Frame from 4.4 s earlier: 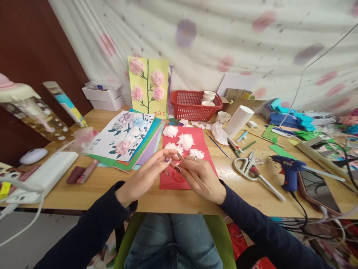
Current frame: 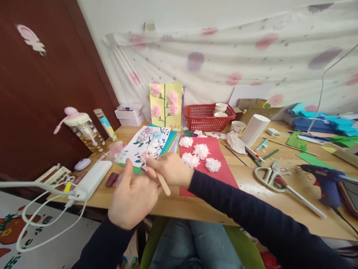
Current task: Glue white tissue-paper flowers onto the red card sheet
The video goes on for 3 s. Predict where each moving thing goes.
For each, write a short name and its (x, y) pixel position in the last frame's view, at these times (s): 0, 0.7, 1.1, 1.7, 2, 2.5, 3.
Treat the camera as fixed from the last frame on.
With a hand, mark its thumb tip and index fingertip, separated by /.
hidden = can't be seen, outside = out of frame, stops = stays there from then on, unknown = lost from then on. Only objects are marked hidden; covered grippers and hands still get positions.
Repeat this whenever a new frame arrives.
wooden craft stick: (162, 180) (189, 162) (241, 157) (236, 158) (242, 157) (230, 170) (231, 172)
small white tissue-paper square: hidden hidden hidden (158, 138) (179, 151) (202, 160) (202, 165)
right hand: (144, 168)/(152, 167) (165, 156)/(183, 153) (211, 143)/(229, 154) (215, 150)/(223, 153) (228, 144)/(216, 158) (207, 161)/(214, 162) (206, 162)/(214, 164)

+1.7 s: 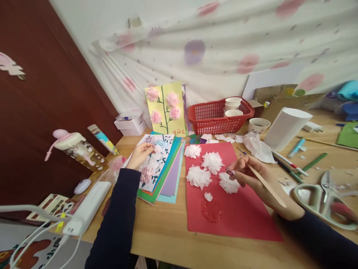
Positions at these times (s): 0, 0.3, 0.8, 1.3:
wooden craft stick: (264, 183) (274, 183) (256, 202) (257, 206)
small white tissue-paper square: (157, 151) (181, 170) (212, 183) (212, 189)
left hand: (158, 146)/(155, 149) (182, 166)/(184, 164) (209, 179)/(213, 175) (209, 185)/(214, 187)
right hand: (230, 170)/(241, 171) (248, 161)/(232, 178) (219, 185)/(229, 185) (217, 188)/(229, 188)

